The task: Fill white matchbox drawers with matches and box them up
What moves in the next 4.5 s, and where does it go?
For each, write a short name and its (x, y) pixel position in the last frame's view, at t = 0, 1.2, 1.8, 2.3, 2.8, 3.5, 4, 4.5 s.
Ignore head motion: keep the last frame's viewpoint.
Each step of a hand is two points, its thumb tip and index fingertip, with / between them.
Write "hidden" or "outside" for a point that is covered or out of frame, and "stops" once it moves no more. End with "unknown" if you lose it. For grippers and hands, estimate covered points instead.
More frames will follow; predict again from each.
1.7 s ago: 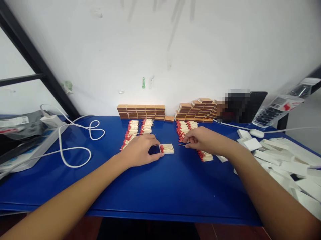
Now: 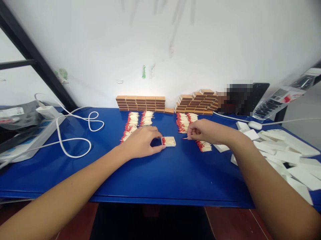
pinch of red-tipped matches: (188, 138) (184, 136) (168, 139) (169, 141) stops
right hand: (189, 139)/(191, 141) (186, 137)/(188, 139) (170, 140)/(172, 143) (173, 140)/(175, 143) (171, 139)/(169, 142) (172, 142)/(171, 144) (171, 142)/(171, 143) (171, 143)/(178, 147)

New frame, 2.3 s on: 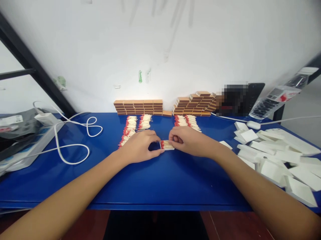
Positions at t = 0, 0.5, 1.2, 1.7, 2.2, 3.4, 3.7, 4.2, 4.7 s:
right hand: (171, 142)/(174, 144) (169, 141)/(167, 144) (170, 144)/(170, 146) (169, 144)/(169, 145) (169, 145)/(176, 148) (169, 143)/(170, 146) (166, 143)/(168, 146) (166, 141)/(167, 144) (167, 143)/(168, 146)

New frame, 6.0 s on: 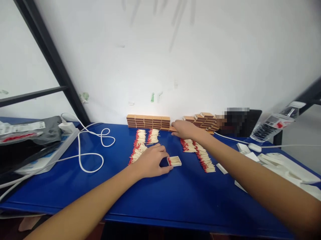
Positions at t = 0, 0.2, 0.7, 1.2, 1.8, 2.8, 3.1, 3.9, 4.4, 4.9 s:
white matchbox drawer: (175, 161) (174, 161) (171, 154) (171, 153) (170, 151) (168, 144) (167, 142) (169, 146) stops
orange matchbox sleeve: (189, 118) (189, 118) (189, 118) (188, 117) (189, 117) (181, 145) (180, 145) stops
left hand: (173, 168)/(170, 160) (172, 168)/(169, 161) (169, 160)/(166, 156) (169, 160)/(166, 156) (168, 156)/(165, 151) (165, 149)/(164, 145) (165, 148)/(164, 144) (165, 150)/(165, 143) (166, 146)/(165, 143) (167, 141)/(168, 143)
right hand: (174, 134)/(174, 129) (173, 134)/(173, 130) (177, 132)/(175, 127) (185, 121)/(183, 116) (189, 122)/(189, 117) (176, 150)/(175, 142) (175, 151)/(174, 143) stops

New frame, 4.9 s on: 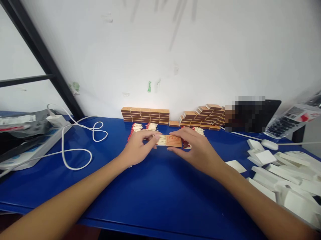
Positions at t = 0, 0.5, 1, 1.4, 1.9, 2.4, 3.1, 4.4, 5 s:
orange matchbox sleeve: (174, 141) (171, 145) (176, 133) (172, 121) (173, 120) stops
left hand: (161, 135)/(163, 137) (162, 143)/(172, 132) (168, 149)/(166, 124) (146, 127)/(146, 118) (133, 121)/(129, 115) (131, 121)/(126, 116) (131, 122)/(126, 118) (152, 131)/(155, 125) (153, 134)/(155, 131)
right hand: (170, 147)/(169, 136) (166, 151)/(166, 142) (171, 138)/(173, 129) (173, 126)/(174, 120) (173, 125)/(177, 121) (174, 122)/(176, 122) (172, 124)/(175, 121) (227, 155)/(235, 153) (238, 157)/(236, 157)

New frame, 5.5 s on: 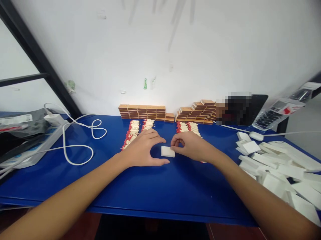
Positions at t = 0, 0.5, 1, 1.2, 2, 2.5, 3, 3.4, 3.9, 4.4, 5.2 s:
pinch of red-tipped matches: hidden (185, 141) (184, 141) (184, 142) (169, 148) (170, 150) (170, 151) stops
left hand: (168, 161)/(168, 143) (165, 157)/(166, 148) stops
right hand: (175, 146)/(174, 147) (189, 141)/(191, 142) (184, 141)/(187, 142) (186, 141)/(188, 142) (172, 150)/(173, 152) (171, 151)/(172, 154) (174, 151)/(173, 153) (174, 151)/(174, 154) (180, 141)/(180, 143) (185, 144)/(191, 148) (188, 146)/(189, 147)

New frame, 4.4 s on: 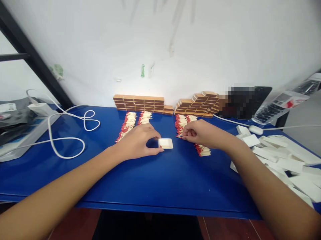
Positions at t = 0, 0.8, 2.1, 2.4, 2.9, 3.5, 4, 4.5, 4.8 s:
pinch of red-tipped matches: (182, 137) (183, 138) (182, 138) (182, 139) (180, 139) (167, 144) (167, 146) stops
right hand: (183, 138)/(189, 142) (186, 140)/(187, 141) (181, 133)/(183, 135) (182, 141)/(186, 142) (179, 140)/(186, 142) (169, 143)/(171, 146) (168, 142)/(169, 145) (169, 143)/(170, 145) (184, 131)/(184, 133)

